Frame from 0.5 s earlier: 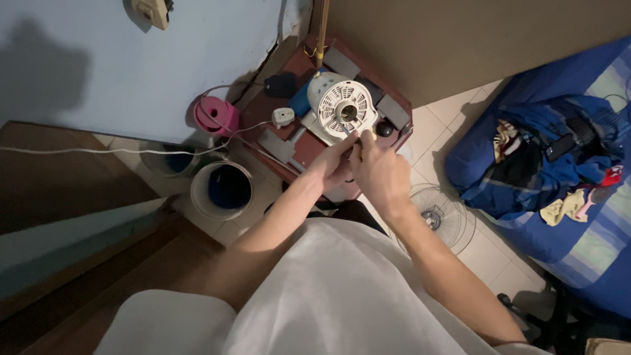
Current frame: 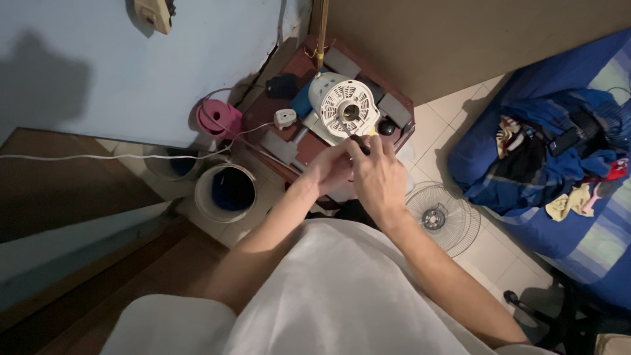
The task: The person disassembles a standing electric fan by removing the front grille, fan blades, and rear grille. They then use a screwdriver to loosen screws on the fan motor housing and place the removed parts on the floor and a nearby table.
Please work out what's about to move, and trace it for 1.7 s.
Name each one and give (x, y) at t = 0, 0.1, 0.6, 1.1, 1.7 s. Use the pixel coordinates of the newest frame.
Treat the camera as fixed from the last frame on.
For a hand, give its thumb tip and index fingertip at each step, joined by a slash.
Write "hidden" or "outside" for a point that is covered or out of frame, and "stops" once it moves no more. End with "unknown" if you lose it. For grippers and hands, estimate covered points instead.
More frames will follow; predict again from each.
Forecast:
black and yellow screwdriver: (360, 144) (357, 146) (368, 149) stops
left hand: (347, 144)/(362, 145) (342, 138)/(351, 143) (326, 140)/(334, 82) (328, 143)/(340, 86) (309, 123)/(340, 89)
right hand: (359, 166)/(350, 144) (357, 171)/(351, 148) (362, 150)/(381, 132) (376, 146)/(396, 130) (370, 163)/(375, 141)

